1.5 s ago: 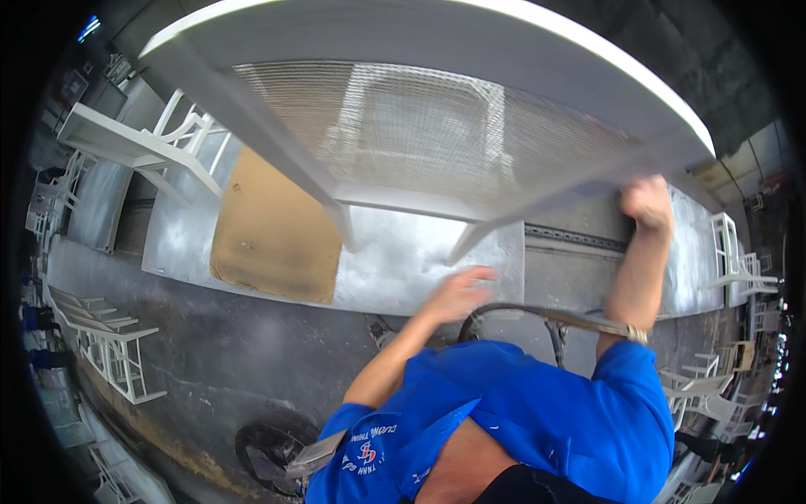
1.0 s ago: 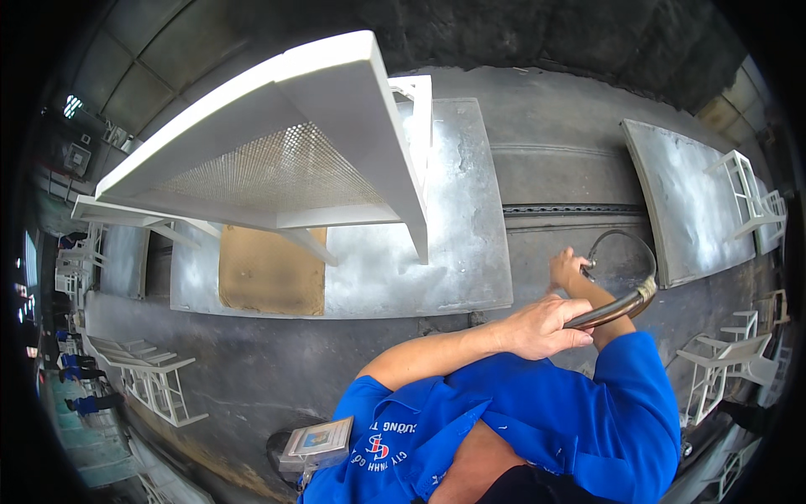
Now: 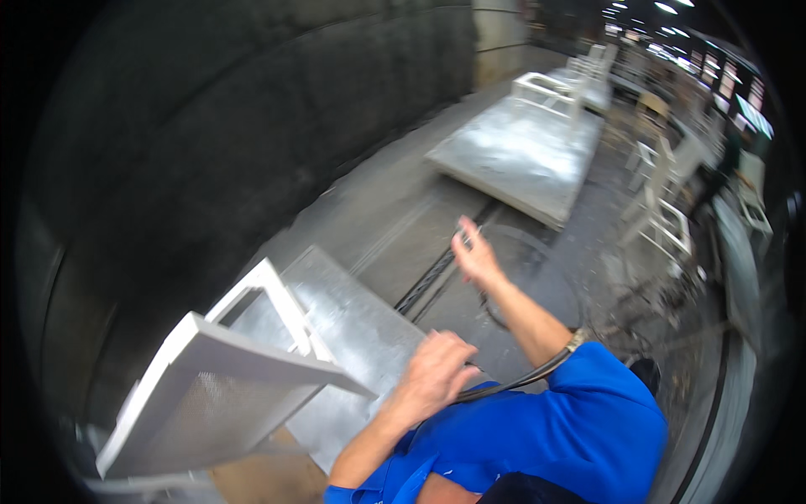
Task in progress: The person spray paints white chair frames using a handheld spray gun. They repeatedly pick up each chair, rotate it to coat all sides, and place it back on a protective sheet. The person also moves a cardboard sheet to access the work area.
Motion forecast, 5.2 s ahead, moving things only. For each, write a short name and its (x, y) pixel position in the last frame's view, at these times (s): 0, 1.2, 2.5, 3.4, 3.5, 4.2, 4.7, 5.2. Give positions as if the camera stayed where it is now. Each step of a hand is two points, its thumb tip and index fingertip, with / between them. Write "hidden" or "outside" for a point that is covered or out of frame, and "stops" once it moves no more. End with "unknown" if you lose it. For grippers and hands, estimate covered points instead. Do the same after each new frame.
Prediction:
white cane-back chair frame: (239, 378) (293, 429) (307, 445) (286, 397) (279, 398) (285, 374) stops
metal spray gun with hose: (465, 237) (381, 306) (361, 336) (406, 85) (415, 76) (466, 105) (455, 132) (415, 36)
left hand: (475, 372)/(474, 351) outside/(257, 499) outside (172, 406)/(176, 408) (161, 385)/(166, 392) (497, 59)/(502, 44) (493, 30)/(497, 12) outside
right hand: (454, 238)/(462, 220) (383, 332)/(360, 290) (360, 358)/(337, 322) (413, 85)/(370, 67) (424, 72)/(380, 54) (421, 38)/(406, 39) outside/(351, 15) outside

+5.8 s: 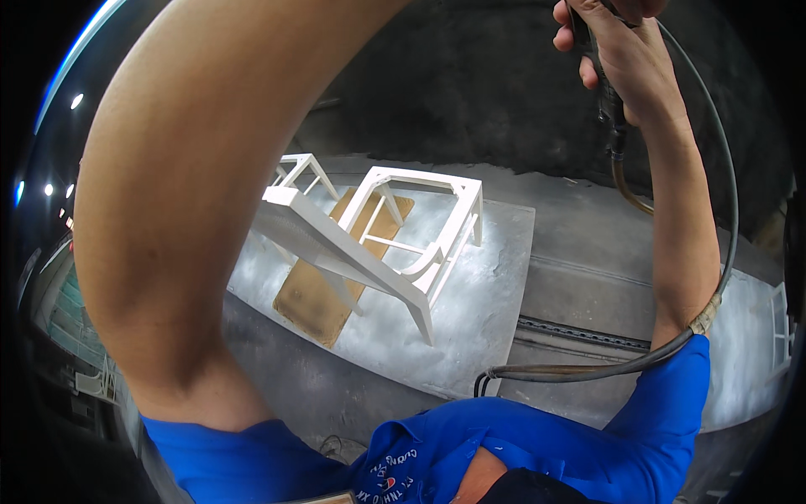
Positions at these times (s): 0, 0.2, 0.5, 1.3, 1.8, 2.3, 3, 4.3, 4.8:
white cane-back chair frame: (371, 258) (371, 258) (371, 258) (360, 262) (359, 263) (350, 265) (359, 228) (358, 295) hidden
metal spray gun with hose: (598, 57) (589, 62) (579, 39) (427, 250) (437, 195) (504, 255) (514, 418) (248, 345) (339, 275)
left hand: (635, 22)/(625, 13) (624, 32)/(610, 8) (499, 25)/outside (284, 313)/(246, 262) (277, 351)/(237, 294) (214, 229)/(210, 204) (222, 170)/(228, 156) (269, 316)/(276, 349) unknown
right hand: outside/(578, 10) outside/(567, 13) (559, 28)/(554, 16) (422, 255)/(413, 234) (427, 199)/(427, 181) (502, 265)/(505, 237) (512, 426)/(542, 410) (238, 341)/(256, 349) (332, 269)/(347, 268)

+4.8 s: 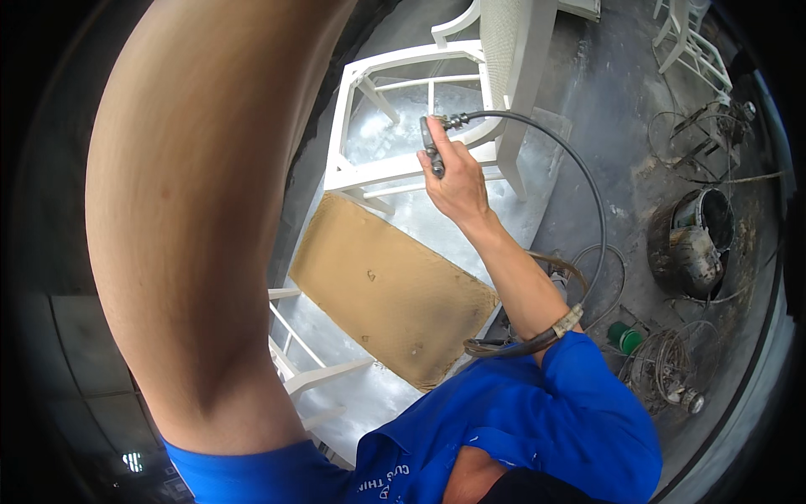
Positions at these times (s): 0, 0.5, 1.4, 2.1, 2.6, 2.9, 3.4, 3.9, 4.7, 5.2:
white cane-back chair frame: hidden hidden (478, 91) (474, 77) (436, 100) (443, 170) (445, 237) (494, 243) (466, 224) (447, 218)
metal spray gun with hose: (433, 142) (410, 139) (430, 139) (661, 175) hidden hidden hidden hidden (629, 163) (629, 163)
right hand: (419, 158)/(428, 119) (394, 151)/(403, 113) (414, 159)/(419, 114) (650, 189)/(652, 144) (552, 126)/(546, 91) (547, 150)/(525, 136) (566, 129)/(544, 116) (620, 172)/(588, 134) (550, 143)/(524, 119) outside

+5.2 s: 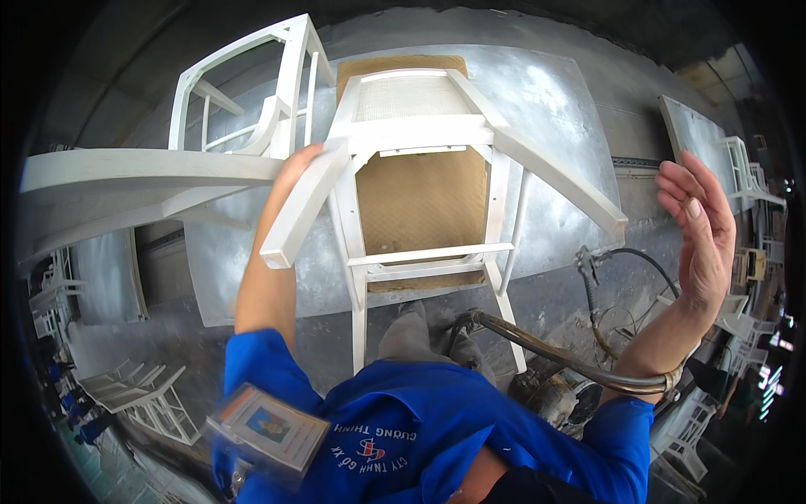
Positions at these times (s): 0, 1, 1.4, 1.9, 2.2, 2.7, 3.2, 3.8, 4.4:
white cane-back chair frame: (422, 164) (419, 188) stops
metal spray gun with hose: (587, 267) (568, 344) (565, 358) (769, 308) hidden (367, 79) (374, 87) (404, 84) (365, 82)
left hand: (321, 147)/(324, 152) (610, 435)/(605, 425) (591, 455)/(590, 446) (522, 389)/(531, 373) (473, 352)/(468, 340) (435, 361)/(428, 353) (414, 351)/(410, 344) (422, 350)/(418, 339) (417, 355)/(411, 349)
right hand: (679, 193)/(677, 151) (551, 359)/(566, 348) (566, 346)/(562, 352) (759, 265)/(769, 233) unknown

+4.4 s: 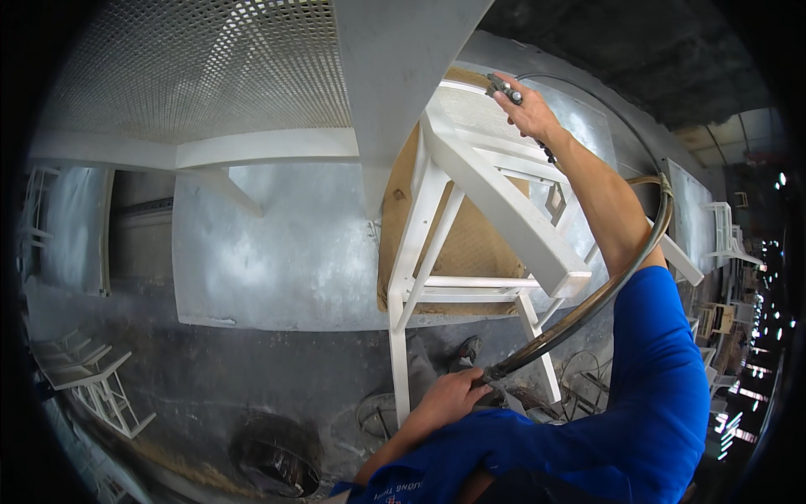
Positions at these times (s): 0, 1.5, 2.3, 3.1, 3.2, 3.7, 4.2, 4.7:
metal spray gun with hose: (504, 88) (544, 94) (647, 335) (650, 329) (638, 331) (624, 341) (619, 336) (621, 355)
left hand: (492, 387)/(475, 381) (486, 401)/(476, 387) (504, 445)/(514, 443) (480, 458)/(484, 456) (472, 460)/(476, 459) (463, 465)/(469, 464) (449, 466)/(457, 465) (440, 470)/(449, 465)
right hand: (493, 93)/(494, 76) (532, 95)/(537, 79) (639, 347)/(652, 309) (640, 338)/(658, 304) (628, 339)/(648, 304) (614, 350)/(634, 314) (606, 348)/(627, 310) (611, 367)/(634, 328)

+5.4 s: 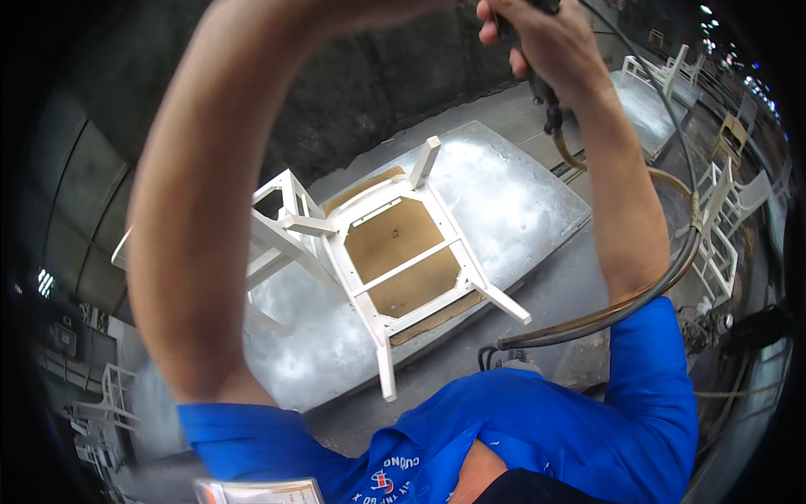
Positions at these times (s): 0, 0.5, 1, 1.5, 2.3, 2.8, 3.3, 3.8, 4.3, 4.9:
metal spray gun with hose: (529, 44) (606, 26) (635, 43) (640, 44) (578, 119) (517, 183) (537, 232) (523, 173) (567, 240) (453, 328)
right hand: outside outside outside outside (578, 125)/(563, 103) (518, 189)/(504, 176) (535, 236)/(520, 221) (524, 182)/(511, 164) (566, 246)/(553, 231) (450, 336)/(446, 314)

